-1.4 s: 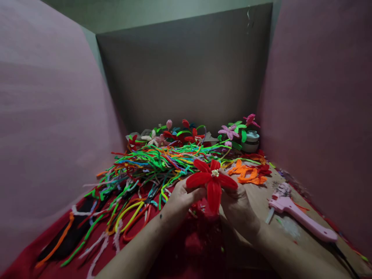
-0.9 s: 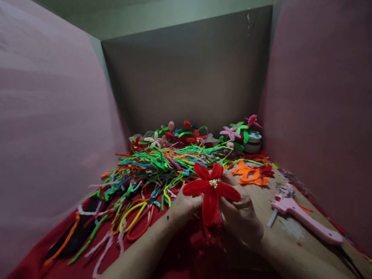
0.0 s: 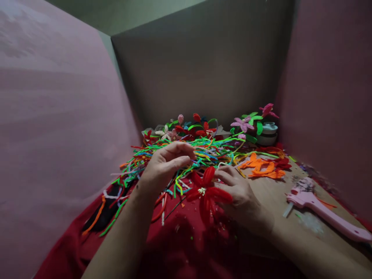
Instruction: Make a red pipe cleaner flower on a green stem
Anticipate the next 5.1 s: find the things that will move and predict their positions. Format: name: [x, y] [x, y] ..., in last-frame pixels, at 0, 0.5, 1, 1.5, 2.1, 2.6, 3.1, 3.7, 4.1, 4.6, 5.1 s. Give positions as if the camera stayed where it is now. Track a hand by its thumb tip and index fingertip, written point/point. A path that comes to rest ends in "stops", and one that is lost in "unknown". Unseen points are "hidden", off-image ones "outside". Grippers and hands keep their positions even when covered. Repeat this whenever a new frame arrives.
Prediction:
red pipe cleaner flower on a green stem: [206, 193] [208, 212] [210, 214] [206, 213] [210, 198] [232, 158] [223, 169] [224, 174] [223, 167] stops
left hand: [192, 160]/[195, 154] [208, 202]/[207, 212] [207, 206]/[207, 212] [205, 199]/[200, 208] [213, 177]/[221, 178] [227, 178]/[224, 172] [219, 180]/[222, 184] [218, 184]/[223, 184] [220, 179]/[218, 193] [216, 180]/[217, 191] [214, 181]/[217, 188]
right hand: [212, 191]/[208, 194] [210, 204]/[202, 207] [211, 201]/[211, 209] [210, 203]/[202, 207] [213, 198]/[209, 204] [228, 162]/[223, 161] [222, 175]/[222, 166] [222, 182]/[218, 192] [217, 180]/[216, 190] [218, 178]/[214, 178] [218, 174]/[214, 170]

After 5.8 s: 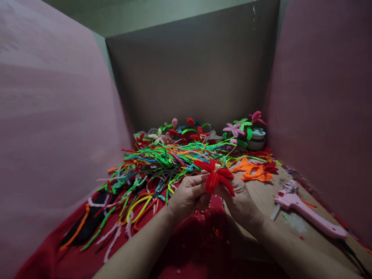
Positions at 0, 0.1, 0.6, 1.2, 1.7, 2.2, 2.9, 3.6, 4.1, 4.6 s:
left hand: [210, 183]/[209, 195] [212, 182]/[212, 192] [215, 186]/[213, 192] [210, 181]/[207, 195] [200, 171]/[204, 186] [218, 188]/[218, 180] [213, 183]/[210, 192] [213, 185]/[210, 194] [214, 187]/[213, 191] [209, 180]/[210, 187]
right hand: [211, 181]/[206, 185] [213, 180]/[208, 189] [216, 182]/[212, 182] [214, 182]/[208, 178] [214, 179]/[209, 182] [216, 174]/[210, 171] [211, 183]/[206, 173] [213, 181]/[212, 182] [213, 177]/[210, 179] [208, 181]/[204, 172]

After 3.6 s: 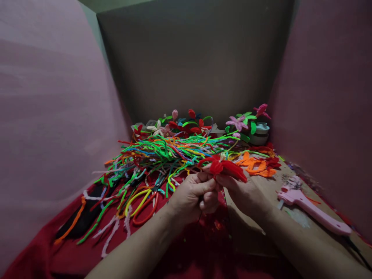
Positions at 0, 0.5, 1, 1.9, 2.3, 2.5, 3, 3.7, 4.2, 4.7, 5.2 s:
red pipe cleaner flower on a green stem: [220, 167] [221, 166] [218, 166] [216, 163] [225, 159] [227, 157] [225, 158] [218, 165] [217, 164] stops
left hand: [218, 180]/[214, 189] [218, 182]/[217, 186] [212, 175]/[213, 182] [213, 174]/[214, 185] [203, 164]/[204, 175] [202, 165]/[204, 174] [201, 163]/[205, 176] [211, 183]/[213, 182] [213, 174]/[213, 187] [210, 172]/[212, 185] [213, 182]/[215, 183]
right hand: [217, 175]/[216, 177] [217, 172]/[214, 174] [211, 175]/[207, 166] [215, 172]/[211, 174] [223, 165]/[217, 165] [229, 164]/[221, 164] [225, 164]/[219, 164] [216, 174]/[209, 173] [213, 176]/[208, 174] [215, 175]/[206, 172] [217, 173]/[210, 171]

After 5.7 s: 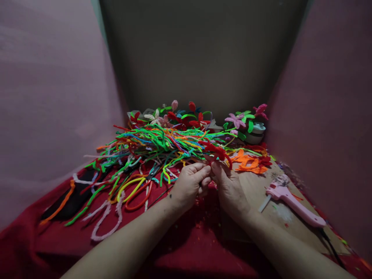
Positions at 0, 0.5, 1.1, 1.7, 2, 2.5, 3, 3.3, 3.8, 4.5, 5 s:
left hand: [213, 166]/[209, 177] [212, 168]/[212, 177] [211, 172]/[212, 178] [215, 167]/[210, 176] [212, 167]/[210, 176] [211, 169]/[211, 178] [211, 174]/[211, 176] [206, 171]/[206, 179] [213, 167]/[210, 178] [212, 169]/[211, 179] [207, 177]/[211, 173]
right hand: [214, 163]/[206, 156] [214, 163]/[206, 160] [213, 165]/[208, 161] [213, 165]/[206, 158] [214, 164]/[209, 158] [213, 166]/[207, 161] [213, 164]/[211, 159] [212, 166]/[209, 160] [213, 166]/[210, 159] [213, 166]/[210, 167] [214, 166]/[211, 165]

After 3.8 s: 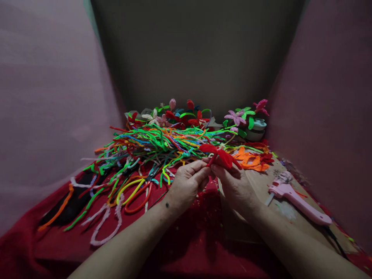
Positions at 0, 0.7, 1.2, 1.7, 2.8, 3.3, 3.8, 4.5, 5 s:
left hand: [213, 167]/[210, 179] [211, 168]/[211, 179] [207, 177]/[211, 172] [207, 175]/[206, 176] [214, 167]/[211, 176] [211, 166]/[210, 175] [210, 167]/[210, 174] [211, 171]/[211, 174] [215, 169]/[214, 177]
right hand: [212, 166]/[210, 159] [213, 166]/[210, 167] [214, 165]/[211, 165] [211, 165]/[206, 164] [211, 168]/[207, 161] [212, 167]/[207, 161] [211, 168]/[207, 164] [212, 167]/[208, 161] [214, 166]/[205, 168]

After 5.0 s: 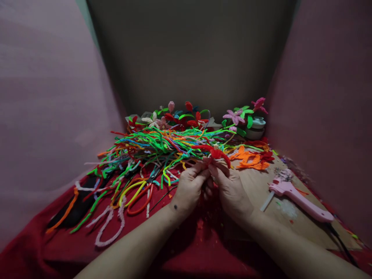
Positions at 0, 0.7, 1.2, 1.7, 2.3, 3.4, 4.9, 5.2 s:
red pipe cleaner flower on a green stem: [214, 154] [214, 155] [218, 157] [219, 159] [217, 156] [219, 150] [219, 173] [219, 170]
left hand: [213, 169]/[212, 178] [211, 170]/[210, 177] [211, 170]/[214, 176] [210, 172]/[210, 181] [209, 167]/[206, 177] [209, 159]/[210, 163] [210, 176]/[213, 172] [210, 175]/[213, 168]
right hand: [211, 166]/[203, 168] [211, 166]/[205, 161] [211, 166]/[207, 161] [210, 168]/[208, 163] [211, 167]/[207, 159] [213, 158]/[210, 157] [210, 180]/[210, 166] [211, 180]/[210, 168]

